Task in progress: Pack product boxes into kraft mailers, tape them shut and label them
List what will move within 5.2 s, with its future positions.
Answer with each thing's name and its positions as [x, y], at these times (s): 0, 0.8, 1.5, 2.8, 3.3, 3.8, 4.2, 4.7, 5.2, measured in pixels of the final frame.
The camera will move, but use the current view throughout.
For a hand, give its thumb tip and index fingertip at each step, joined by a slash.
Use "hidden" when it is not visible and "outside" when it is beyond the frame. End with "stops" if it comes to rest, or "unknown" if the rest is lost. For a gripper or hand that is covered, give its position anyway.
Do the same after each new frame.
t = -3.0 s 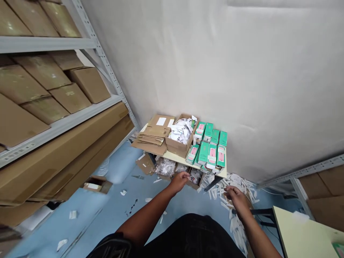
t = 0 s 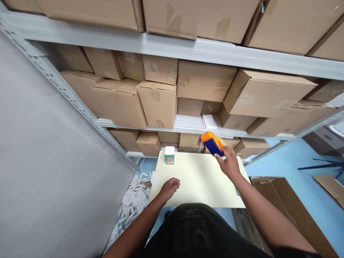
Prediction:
orange and blue tape dispenser: [213, 144] [218, 179] stops
left hand: [180, 185]/[180, 183] [187, 190]/[186, 189] [194, 240]/[191, 236] unknown
right hand: [215, 154]/[217, 150] [221, 186]/[220, 181] [205, 189]/[202, 187] unknown

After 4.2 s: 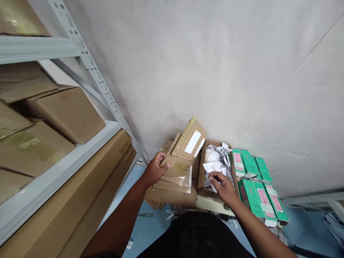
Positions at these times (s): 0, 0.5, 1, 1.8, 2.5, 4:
kraft mailer box with white labels: [184, 148] [260, 173] outside outside outside outside
left hand: [168, 165]/[165, 159] [234, 190]/[229, 174] outside outside outside outside
right hand: [211, 177]/[209, 175] [292, 198]/[283, 188] outside outside unknown

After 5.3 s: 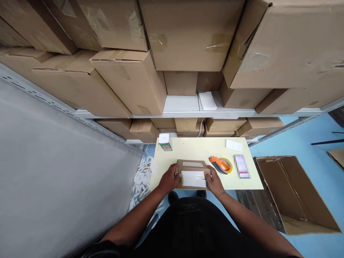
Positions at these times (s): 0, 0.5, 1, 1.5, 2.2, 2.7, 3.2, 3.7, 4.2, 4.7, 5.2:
orange and blue tape dispenser: [220, 165] [220, 165] [220, 165] [221, 164] [202, 170] [192, 173] [188, 171] [181, 174] [182, 173] stops
kraft mailer box with white labels: [192, 175] [190, 175] [191, 172] [190, 173] [190, 177] [185, 182] [187, 180] [188, 181] [191, 181] stops
left hand: [179, 175]/[179, 165] [175, 164]/[176, 161] [183, 174]/[186, 168] [183, 176]/[187, 169] [185, 175]/[187, 174] [181, 166]/[182, 169] [175, 168]/[176, 169] [172, 172]/[174, 174] [174, 177]/[173, 171] unknown
right hand: [206, 172]/[207, 166] [204, 170]/[205, 166] [202, 165]/[202, 161] [218, 169]/[221, 169] [204, 171]/[208, 176] [191, 172]/[198, 175] [186, 172]/[192, 172] [177, 175]/[187, 172] [177, 174]/[188, 171] stops

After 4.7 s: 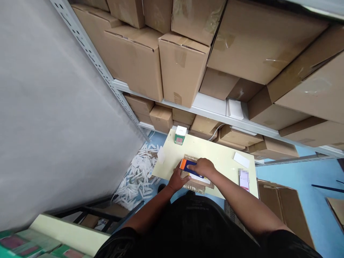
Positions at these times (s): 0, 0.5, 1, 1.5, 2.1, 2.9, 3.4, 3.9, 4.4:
orange and blue tape dispenser: [191, 168] [192, 168] [194, 168] [195, 169] [195, 169] [218, 176] [235, 183] [227, 190] [227, 175]
kraft mailer box with white labels: [196, 178] [197, 178] [198, 178] [197, 178] [197, 177] [198, 173] [201, 173] stops
right hand: [187, 166]/[196, 168] [188, 166]/[198, 168] [189, 166]/[199, 167] [190, 167]/[198, 168] [190, 168]/[196, 167] [215, 174]/[223, 180] [231, 181]/[240, 185] [225, 181]/[227, 191] [222, 175]/[223, 178]

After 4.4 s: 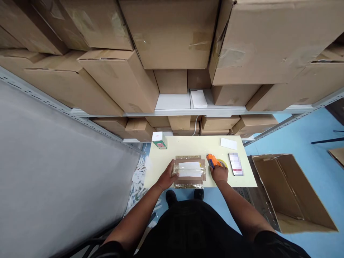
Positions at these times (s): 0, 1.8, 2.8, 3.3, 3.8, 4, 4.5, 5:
kraft mailer box with white labels: [190, 171] [187, 168] [188, 170] [181, 170] [179, 174] [171, 187] outside outside
left hand: [178, 174]/[172, 160] [171, 170]/[173, 167] [173, 175]/[172, 171] [162, 176]/[164, 168] [162, 192]/[161, 182] [152, 218]/[152, 203] outside unknown
right hand: [211, 166]/[215, 168] [207, 168]/[204, 170] [203, 175]/[204, 171] [198, 176]/[200, 170] unknown

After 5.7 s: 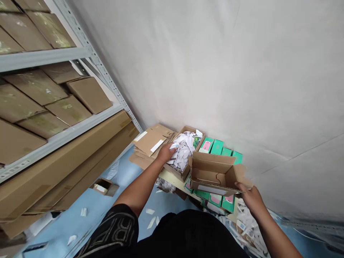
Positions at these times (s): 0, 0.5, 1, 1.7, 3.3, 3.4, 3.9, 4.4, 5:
kraft mailer box with white labels: [215, 175] [214, 177] [211, 185] hidden outside outside outside stops
handful of white paper scraps: hidden hidden [179, 145] hidden outside outside outside outside hidden
left hand: [176, 148]/[176, 144] [173, 145]/[174, 143] [175, 146]/[179, 139] outside outside outside outside unknown
right hand: [235, 182]/[233, 182] [226, 187]/[227, 185] [224, 209]/[223, 212] unknown

